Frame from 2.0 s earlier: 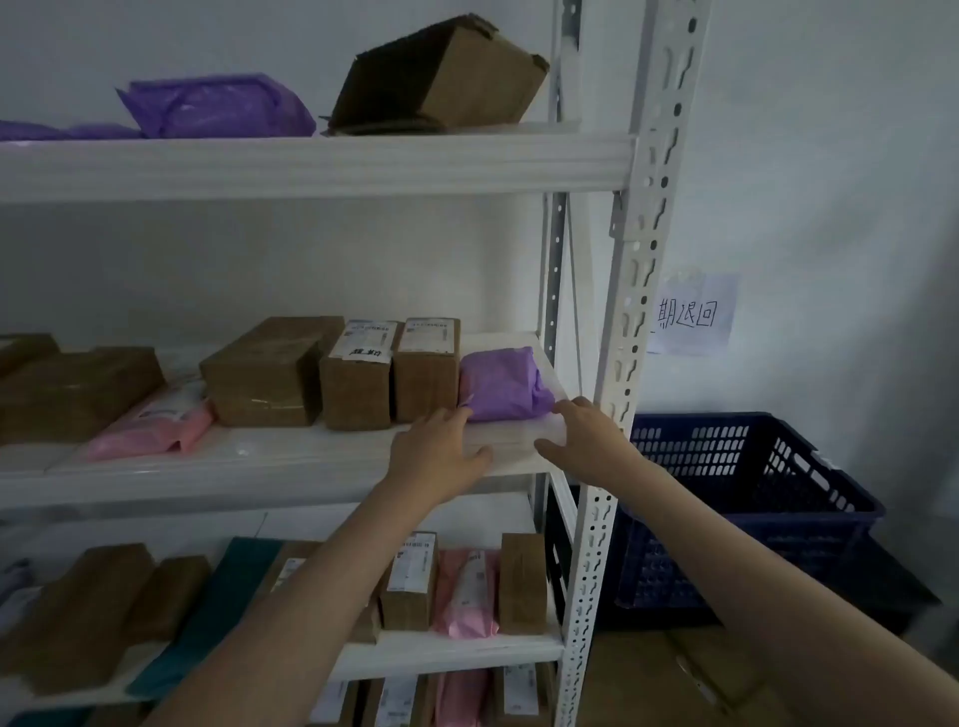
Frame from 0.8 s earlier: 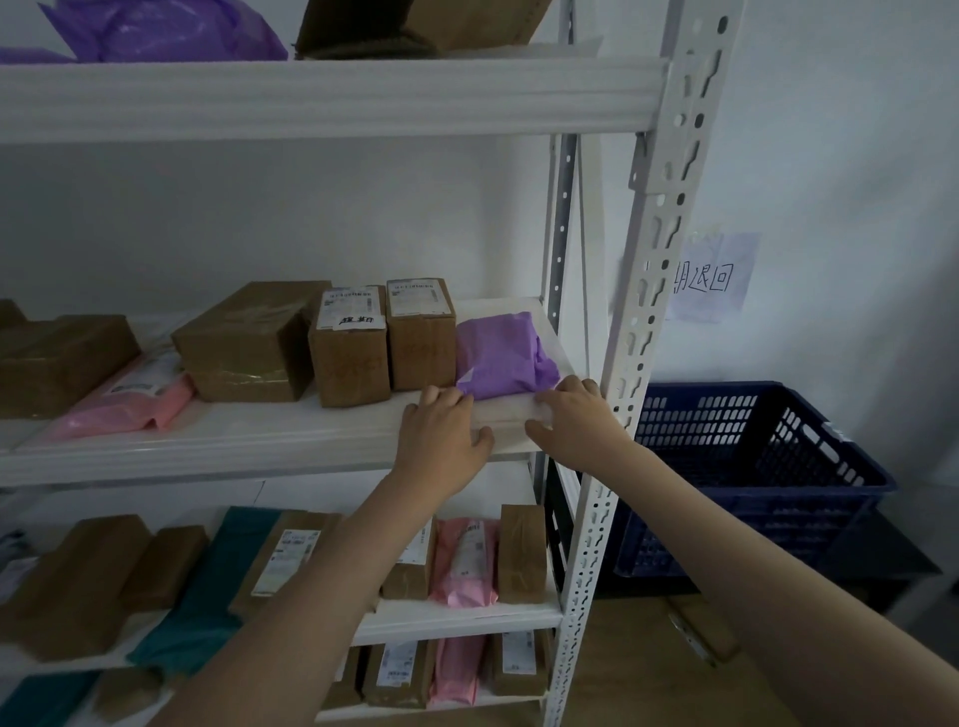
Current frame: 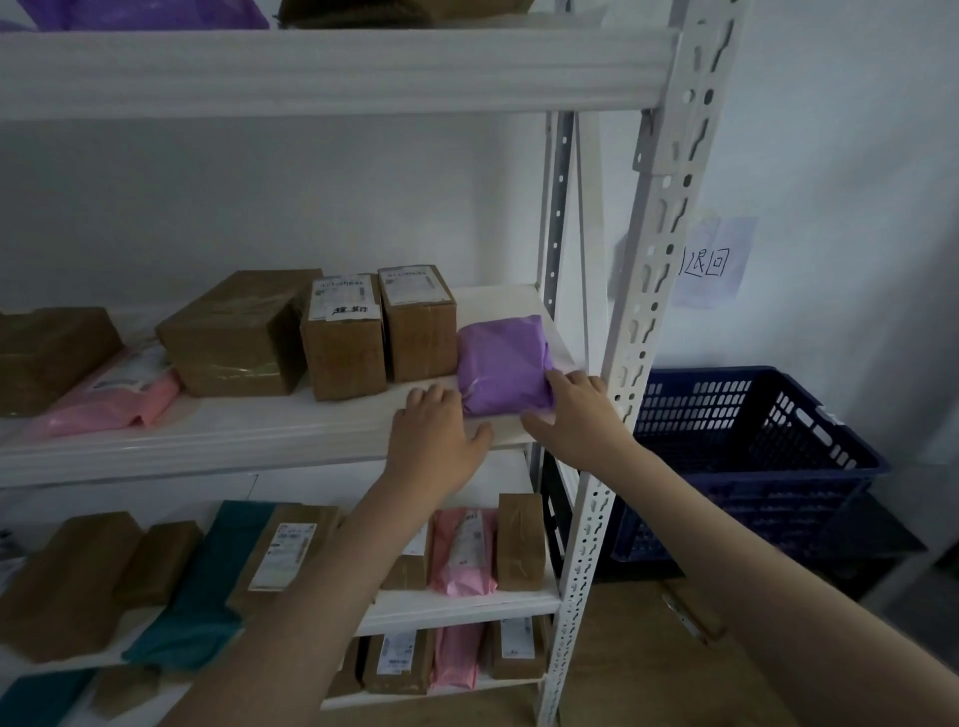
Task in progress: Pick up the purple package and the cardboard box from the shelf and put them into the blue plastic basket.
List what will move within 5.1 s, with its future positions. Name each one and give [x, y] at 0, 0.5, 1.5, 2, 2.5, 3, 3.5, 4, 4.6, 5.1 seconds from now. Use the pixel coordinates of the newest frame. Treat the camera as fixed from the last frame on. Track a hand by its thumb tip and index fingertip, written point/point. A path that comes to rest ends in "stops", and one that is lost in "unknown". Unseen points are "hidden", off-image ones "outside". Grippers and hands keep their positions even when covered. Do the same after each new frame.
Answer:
purple mailer package: [503, 366] [524, 400] [456, 405] [483, 386] [520, 309] [518, 358] [540, 350] [539, 359] [508, 363] [539, 357]
left hand: [487, 419]/[461, 409] [512, 449]/[485, 406] [449, 480]/[426, 417] [504, 472]/[471, 423] [523, 409]/[482, 340] [518, 426]/[500, 383] [546, 401]/[522, 370] [539, 383]/[513, 357] [432, 371]/[406, 341] [449, 367]/[425, 355]
right hand: [527, 415]/[544, 393] [541, 483]/[558, 458] [470, 474]/[509, 405] [488, 467]/[532, 400] [533, 408]/[578, 334] [519, 432]/[556, 394] [565, 417]/[585, 373] [556, 422]/[572, 404] [482, 351]/[497, 323] [459, 346]/[477, 325]

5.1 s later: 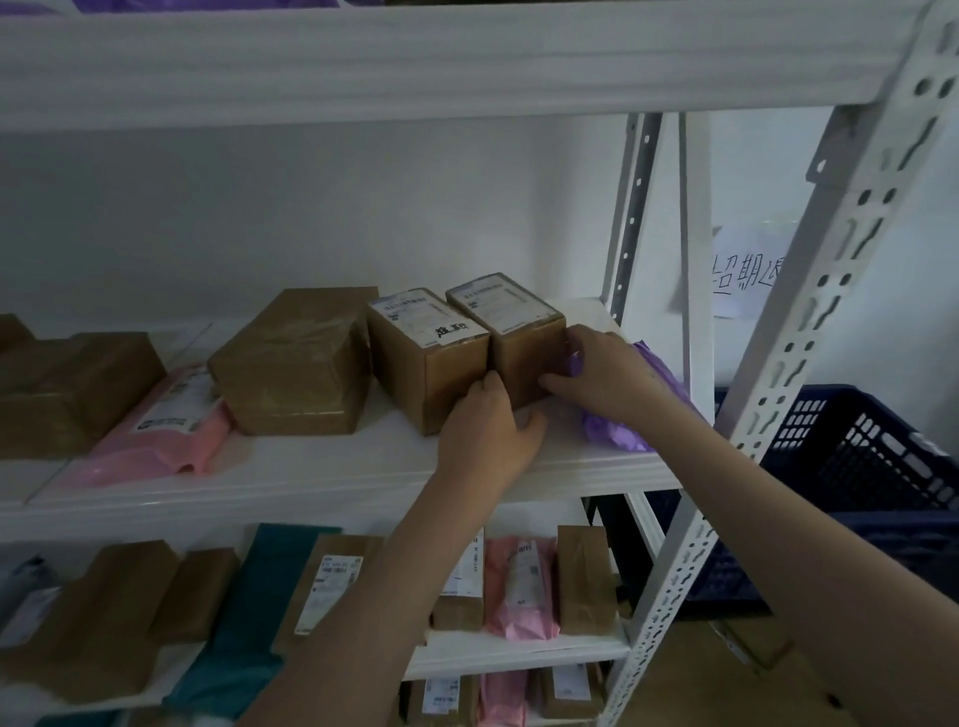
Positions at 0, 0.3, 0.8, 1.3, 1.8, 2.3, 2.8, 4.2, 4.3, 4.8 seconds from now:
narrow cardboard box with shipping label: [509, 336] [510, 364] [534, 431] [541, 406] [563, 379] [558, 379] [539, 371] [544, 357] stops
left hand: [538, 407]/[505, 390] [526, 436]/[492, 416] [514, 495]/[469, 437] [535, 484]/[500, 406] [551, 496]/[483, 400] [546, 489]/[490, 399] [537, 427]/[504, 371] [370, 428]/[348, 400] [374, 426]/[354, 404] [416, 420]/[377, 373]
right hand: [545, 380]/[562, 355] [539, 418]/[555, 407] [557, 507]/[570, 425] [552, 491]/[560, 397] [600, 503]/[623, 388] [588, 491]/[611, 382] [549, 425]/[564, 387] [421, 434]/[452, 376] [411, 425]/[450, 367] [409, 425]/[453, 368]

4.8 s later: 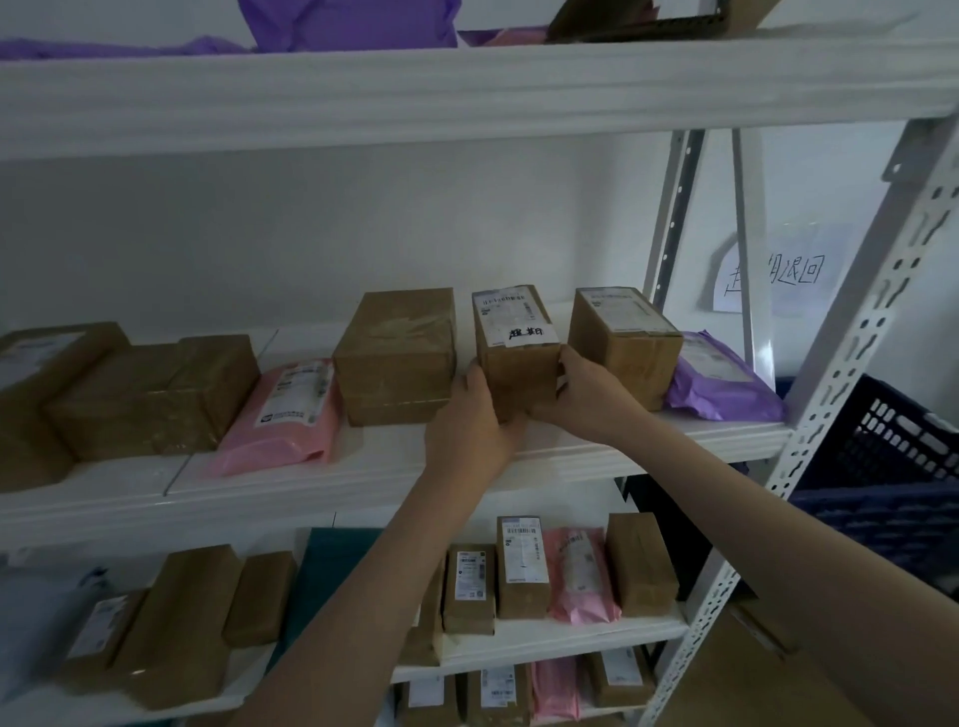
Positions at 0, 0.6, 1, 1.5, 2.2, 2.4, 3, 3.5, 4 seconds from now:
narrow cardboard box with handwritten sticker: [517, 349] [527, 385] [535, 305] [589, 315] outside outside outside outside [940, 375]
left hand: [526, 404]/[481, 364] [537, 438]/[504, 377] [521, 407]/[484, 330] [565, 414]/[536, 330] outside outside outside outside [930, 416]/[902, 378]
right hand: [521, 408]/[548, 357] [538, 440]/[544, 363] [553, 406]/[581, 309] [593, 413]/[627, 322] outside outside outside outside outside/[957, 379]

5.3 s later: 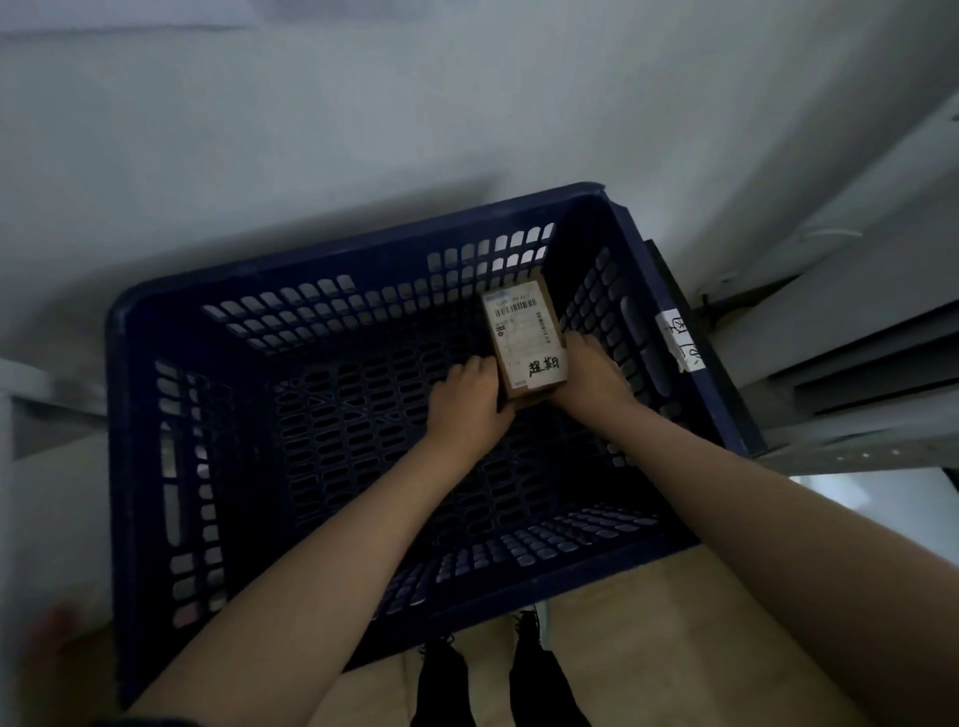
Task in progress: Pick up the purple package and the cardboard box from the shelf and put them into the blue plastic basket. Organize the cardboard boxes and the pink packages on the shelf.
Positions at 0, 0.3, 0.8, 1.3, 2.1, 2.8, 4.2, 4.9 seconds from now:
left hand: [513, 402]/[498, 378] [498, 401]/[480, 374] [477, 456]/[429, 398] [329, 685]/[252, 575] unknown
right hand: [539, 376]/[557, 356] [548, 394]/[562, 343] [565, 435]/[579, 366] [489, 613]/[499, 507] outside unknown

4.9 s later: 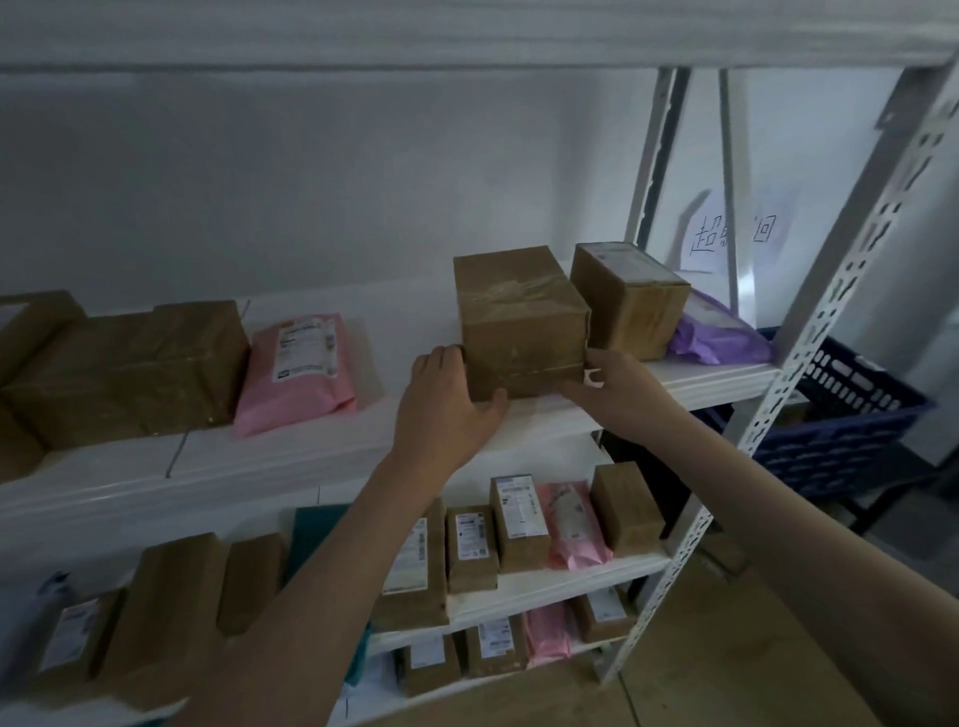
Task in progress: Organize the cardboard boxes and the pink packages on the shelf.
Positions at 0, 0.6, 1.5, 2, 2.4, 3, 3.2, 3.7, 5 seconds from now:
large taped cardboard box: [520, 321] [482, 307] [513, 299] [415, 324] [440, 320] [449, 285] [455, 278] [470, 314] [561, 305]
left hand: [505, 388]/[472, 367] [441, 368]/[409, 343] [508, 371]/[490, 339] [386, 360]/[357, 309] [406, 353]/[388, 313] [434, 363]/[398, 294] [440, 368]/[398, 299] [456, 395]/[416, 315] [439, 402]/[423, 365]
right hand: [552, 379]/[551, 365] [512, 327]/[534, 263] [542, 321]/[556, 276] [451, 344]/[452, 310] [472, 348]/[490, 291] [479, 354]/[498, 284] [487, 365]/[514, 287] [503, 385]/[521, 306] [508, 416]/[514, 390]

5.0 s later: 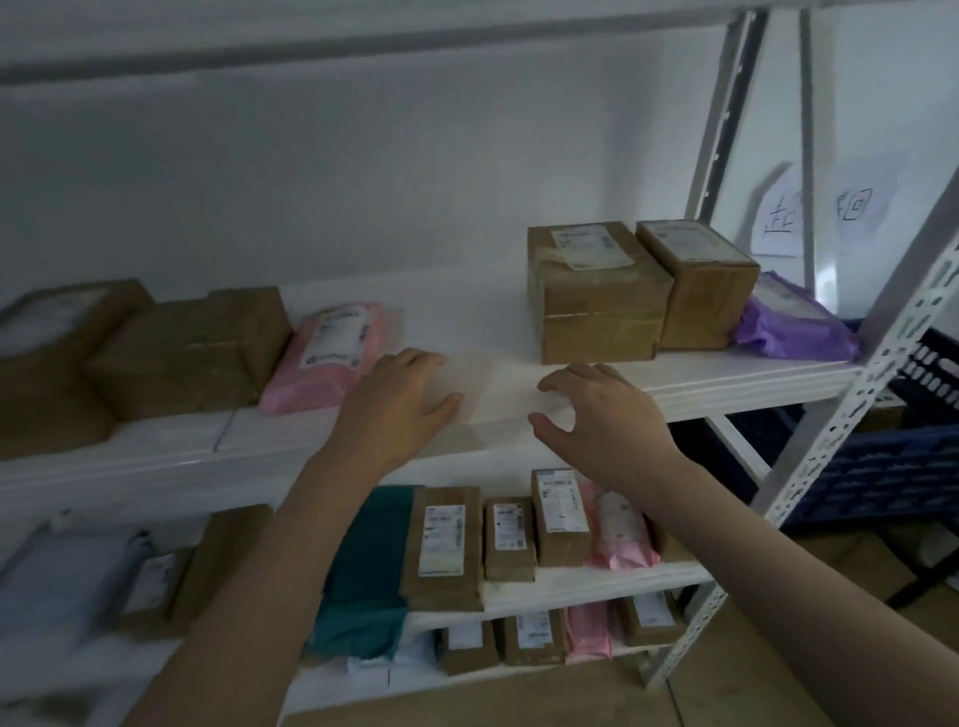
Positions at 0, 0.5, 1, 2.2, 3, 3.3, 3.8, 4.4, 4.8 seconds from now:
pink mailer package: [325, 357] [340, 370] [371, 364] [441, 329] [479, 331] stops
small taped cardboard box: [241, 346] [241, 346] [241, 346] [241, 346] [241, 346] [241, 346] [241, 346] [237, 337] [308, 331]
left hand: [460, 391]/[447, 353] [260, 422]/[256, 390] [329, 415]/[323, 375] [440, 384]/[411, 346] [441, 368]/[422, 345] [299, 408]/[294, 381] [190, 415]/[193, 384] [222, 401]/[218, 379] [294, 399]/[294, 373]
right hand: [531, 408]/[539, 381] [324, 388]/[369, 405] [342, 388]/[383, 392] [439, 386]/[449, 362] [512, 401]/[519, 356] [421, 396]/[424, 366] [267, 403]/[289, 366] [249, 398]/[275, 348] [315, 390]/[344, 336]

